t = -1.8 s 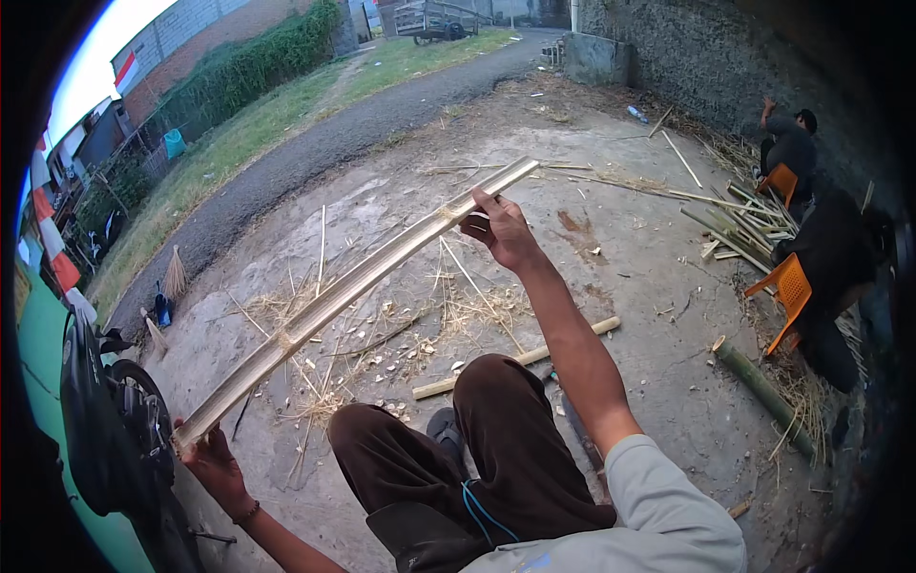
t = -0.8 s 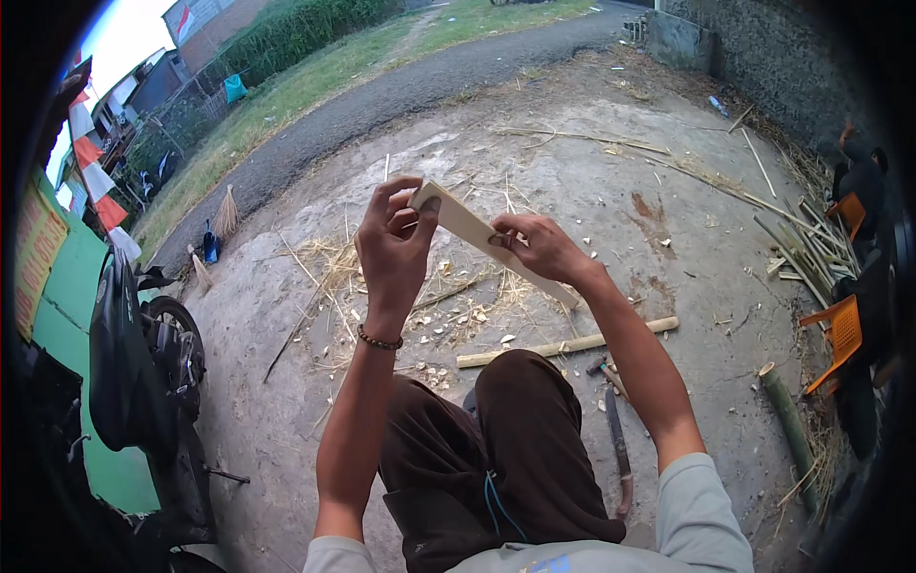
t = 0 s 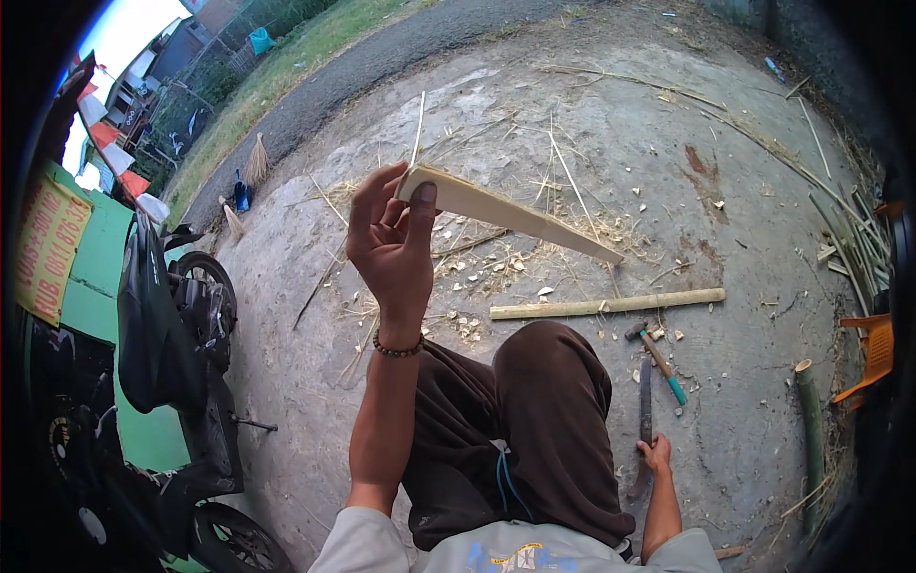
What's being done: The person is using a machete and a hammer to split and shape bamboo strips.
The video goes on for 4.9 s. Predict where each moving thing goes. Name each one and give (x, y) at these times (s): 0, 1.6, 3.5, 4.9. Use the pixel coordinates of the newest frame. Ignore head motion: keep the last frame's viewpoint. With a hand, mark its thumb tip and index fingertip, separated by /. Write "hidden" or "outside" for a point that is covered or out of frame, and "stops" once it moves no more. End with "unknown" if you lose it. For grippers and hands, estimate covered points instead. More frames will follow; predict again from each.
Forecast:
wide split bamboo slat: (515, 218) (525, 236) (603, 204) (603, 204)
machete: (646, 423) outside hidden (869, 200)
left hand: (427, 184)/(407, 165) (490, 153)/(472, 109) unknown
right hand: (639, 443)/(652, 440) (709, 328)/(659, 174) (792, 217)/(720, 91) (840, 158)/(798, 65)

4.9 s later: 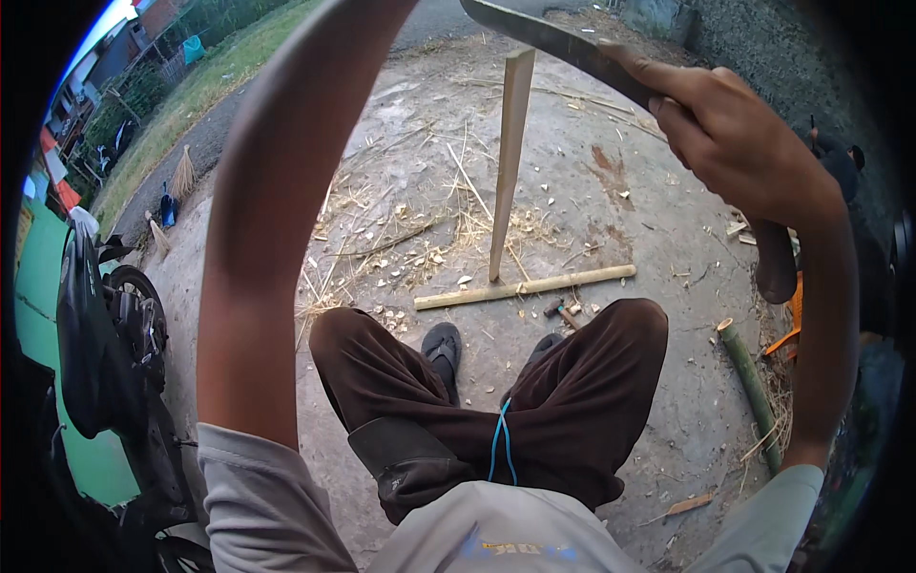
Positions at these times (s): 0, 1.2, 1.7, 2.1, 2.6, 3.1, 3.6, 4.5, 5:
wide split bamboo slat: (508, 172) (508, 172) (508, 172) (508, 172) (508, 172) (468, 169) (486, 161) (507, 158) (507, 158)
machete: (608, 69) (617, 67) (603, 152) (506, 176) (402, 122) (419, 104) (404, 82) (349, 16) (494, 62)
hammer with teal grip: (564, 314) (564, 314) (564, 314) (564, 314) (564, 314) (564, 314) (564, 314) (557, 326) (674, 200)
left hand: outside outside (622, 17)/(529, 9) (533, 105)/(526, 87) (409, 196)/(397, 133) (399, 201)/(402, 127) (368, 100)/(371, 90) (231, 72)/(265, 80) (436, 58)/(425, 71)
right hand: (672, 96)/(644, 50) (668, 98)/(636, 53) (606, 86)/(602, 88) (481, 90)/(489, 88) (453, 60)/(457, 1) (445, 55)/(451, 13) (478, 48)/(494, 10) (565, 336)/(572, 332) (681, 223)/(679, 215)

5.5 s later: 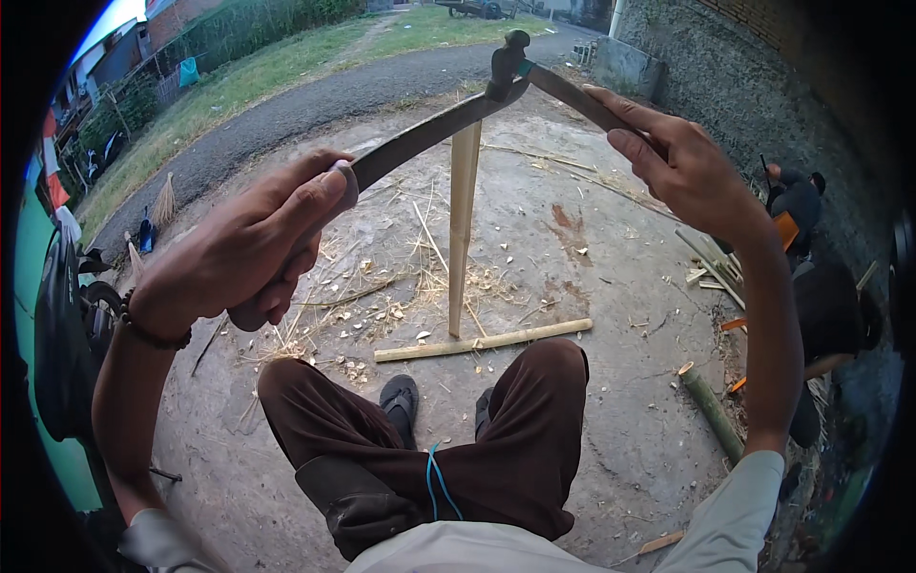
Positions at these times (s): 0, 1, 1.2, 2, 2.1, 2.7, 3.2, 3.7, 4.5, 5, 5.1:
machete: (394, 150) (380, 175) (387, 183) (399, 207) (403, 203) (411, 215) (419, 232) (418, 240) (429, 260) stops
hammer with teal grip: (587, 106) (520, 32) (501, 123) (522, 162) (532, 145) (530, 162) (516, 168) (540, 174) (509, 235) (499, 273) (517, 232)
left hand: (336, 168)/(342, 166) (346, 199)/(347, 200) (349, 202)/(352, 202) (349, 239)/(354, 225) (350, 245)/(355, 231) (360, 257)/(362, 246) (377, 267)/(374, 255) (384, 276)/(378, 267) (396, 292)/(388, 291) (401, 292)/(396, 295) (407, 294)/(402, 294)
right hand: (617, 131)/(606, 86) (608, 91)/(595, 53) (576, 126)/(566, 85) (555, 169)/(545, 123) (570, 157)/(559, 106) (555, 193)/(549, 152) (553, 190)/(543, 147) (551, 203)/(552, 167) (524, 243)/(524, 217) (517, 280)/(513, 255) (530, 252)/(530, 228)

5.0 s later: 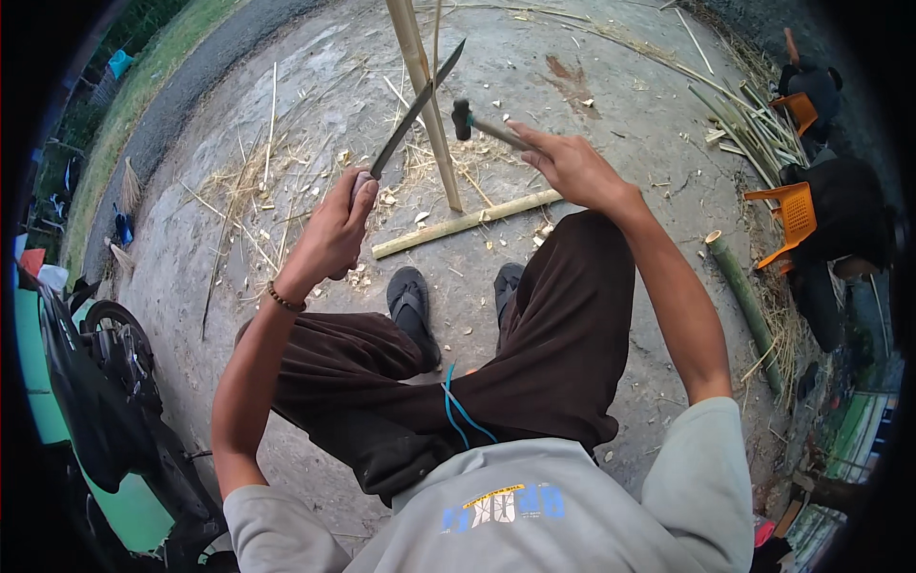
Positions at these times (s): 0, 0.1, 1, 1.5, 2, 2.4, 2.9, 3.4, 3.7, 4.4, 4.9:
machete: (401, 130) (408, 136) (414, 168) (412, 160) (435, 163) (433, 179) (442, 190) (433, 199) (431, 197) (436, 210) (432, 218)
hammer with teal grip: (501, 133) (519, 75) (516, 91) (519, 80) (509, 87) (491, 129) (496, 148) (502, 138) (499, 162) (489, 176) (487, 162)
left hand: (375, 181)/(373, 185) (383, 182)/(380, 183) (394, 209)/(389, 213) (390, 207)/(384, 212) (412, 213)/(404, 215) (419, 222)/(407, 226) (426, 228)/(415, 226) (422, 235)/(411, 238) (422, 232)/(411, 234) (423, 243)/(412, 244) (421, 251)/(410, 252)
right hand: (526, 139)/(516, 109) (540, 102)/(535, 72) (540, 116)/(534, 84) (523, 116)/(524, 82) (517, 130)/(514, 95) (507, 160)/(501, 132) (508, 168)/(506, 141) (504, 175)/(505, 143) (514, 187)/(515, 157) (498, 191)/(497, 166) (494, 190)/(497, 167)

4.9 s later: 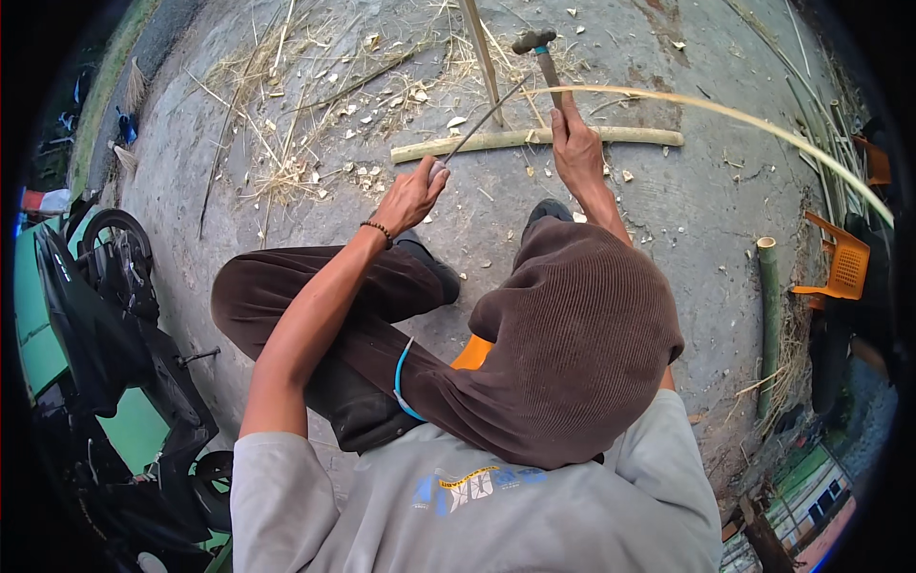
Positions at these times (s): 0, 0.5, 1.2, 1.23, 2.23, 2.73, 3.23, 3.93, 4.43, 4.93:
wide split bamboo slat: (479, 46) (479, 46) (479, 46) (479, 46) (479, 46) (479, 46) (568, 52) (547, 33) outside (392, 13)
machete: (469, 133) (473, 145) (469, 160) (476, 150) (471, 147) (575, 155) (630, 221) (652, 188) (548, 124) (552, 147)
hammer with teal grip: (552, 83) (539, 117) (537, 140) (547, 131) (591, 169) (625, 205) stops
left hand: (449, 172)/(435, 169) (456, 171)/(443, 165) (459, 170)/(447, 166) (461, 169)/(449, 165) (451, 172)/(440, 184) (553, 218)/(539, 212) (553, 64)/(541, 58) (553, 36)/(532, 25) (489, 71)/(467, 43) (474, 72)/(463, 59)
right hand: (554, 117)/(563, 91) (555, 137)/(562, 112) (550, 155)/(553, 131) (556, 152)/(561, 128) (589, 191)/(591, 187) (566, 198)/(544, 206) (608, 225)/(597, 229) (617, 227)/(637, 221) (562, 187)/(577, 145) (589, 233)/(597, 191)

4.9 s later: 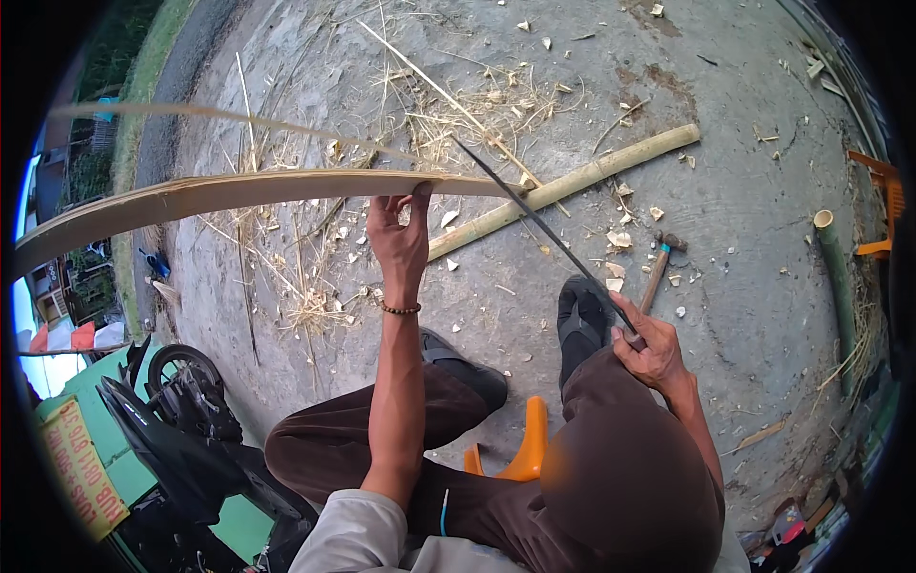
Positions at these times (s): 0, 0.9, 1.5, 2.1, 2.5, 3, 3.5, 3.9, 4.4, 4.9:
wide split bamboo slat: (286, 186) (311, 182) (326, 192) (304, 217) (284, 225) (279, 209) (176, 232) (81, 263) (95, 284) (168, 257)
machete: (551, 236) (532, 225) (559, 234) (491, 201) (505, 206) (513, 206) (593, 194) (653, 81) hidden (198, 204)
left hand: (427, 182)/(410, 169) (430, 184)/(418, 173) (447, 196)/(436, 183) (411, 189)/(398, 180) (394, 192)/(377, 184) (377, 186)/(357, 178) (313, 192)/(299, 180) (174, 249)/(154, 234) (250, 292)/(223, 275) (358, 280)/(338, 256)
right hand: (617, 328)/(616, 282) (591, 303)/(586, 254) (581, 267)/(578, 238) (524, 250)/(523, 212) (533, 244)/(531, 213) (539, 239)/(541, 218) (612, 240)/(608, 224) (697, 211)/(685, 158) (210, 548)/(93, 331) (254, 364)/(257, 218)

